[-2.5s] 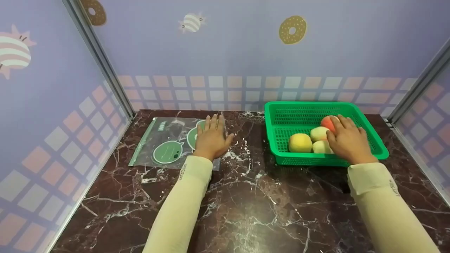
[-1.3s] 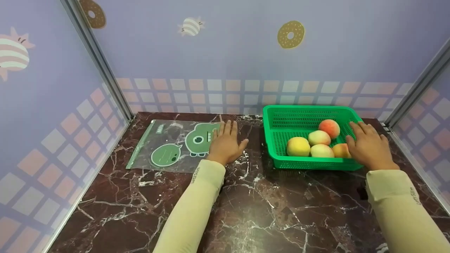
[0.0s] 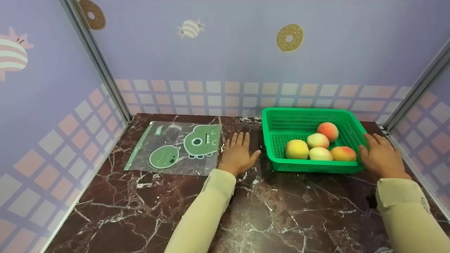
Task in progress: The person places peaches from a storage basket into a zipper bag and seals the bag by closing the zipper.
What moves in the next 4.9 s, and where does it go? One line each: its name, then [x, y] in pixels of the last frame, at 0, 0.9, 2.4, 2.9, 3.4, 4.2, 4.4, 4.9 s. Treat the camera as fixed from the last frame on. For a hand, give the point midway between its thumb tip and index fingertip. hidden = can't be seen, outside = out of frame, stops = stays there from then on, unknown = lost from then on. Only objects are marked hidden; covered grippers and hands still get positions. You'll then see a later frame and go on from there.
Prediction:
right hand: [358, 136] [363, 139] [364, 143] stops

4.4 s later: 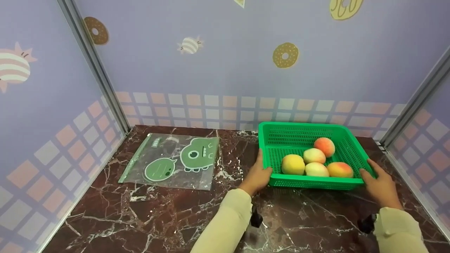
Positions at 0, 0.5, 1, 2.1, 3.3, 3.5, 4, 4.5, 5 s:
green plastic basket: [314, 154] [311, 155] [309, 156] [303, 157] [294, 156] [292, 156] stops
left hand: [262, 153] [259, 154] [256, 154] [249, 156] [240, 156] [239, 155] stops
right hand: [362, 159] [360, 161] [358, 162] [352, 163] [344, 163] [343, 163] stops

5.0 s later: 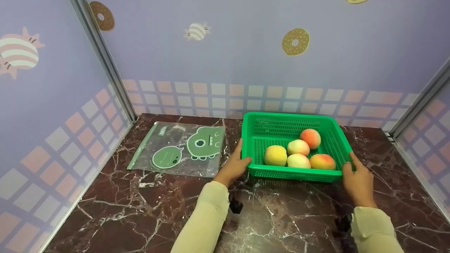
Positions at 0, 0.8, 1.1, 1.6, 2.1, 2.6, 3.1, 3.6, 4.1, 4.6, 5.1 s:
left hand: [243, 144] [225, 141] [216, 140] [203, 137] [196, 140] [188, 142] [186, 144] [188, 148] [191, 153] stops

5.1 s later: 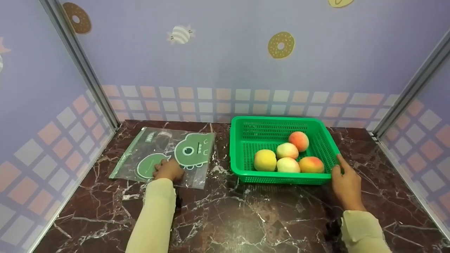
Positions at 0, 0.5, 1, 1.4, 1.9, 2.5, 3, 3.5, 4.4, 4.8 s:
clear zipper bag with green dinosaur print: [165, 156] [166, 156] [167, 156] [167, 156] [169, 157] [173, 159] stops
left hand: [179, 162] [178, 164] [177, 165] [175, 164] [175, 165] [173, 168] [173, 170] [173, 168] [183, 162] [184, 162]

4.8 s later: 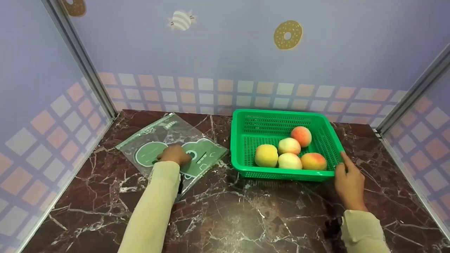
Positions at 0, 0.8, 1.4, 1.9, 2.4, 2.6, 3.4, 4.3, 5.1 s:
left hand: [183, 155] [182, 155] [182, 157] [182, 157] [181, 156] [181, 155] [179, 157] [176, 159] [173, 161]

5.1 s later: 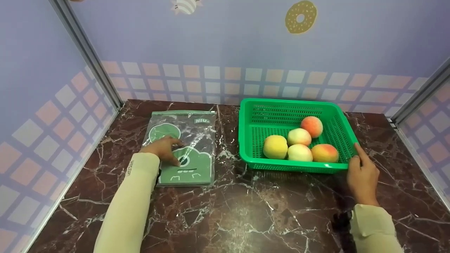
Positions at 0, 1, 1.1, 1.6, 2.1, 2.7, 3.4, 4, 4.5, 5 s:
left hand: [180, 152] [181, 149] [182, 147] [186, 138] [194, 134] [194, 140] [195, 141] [194, 142] [193, 144] [192, 146]

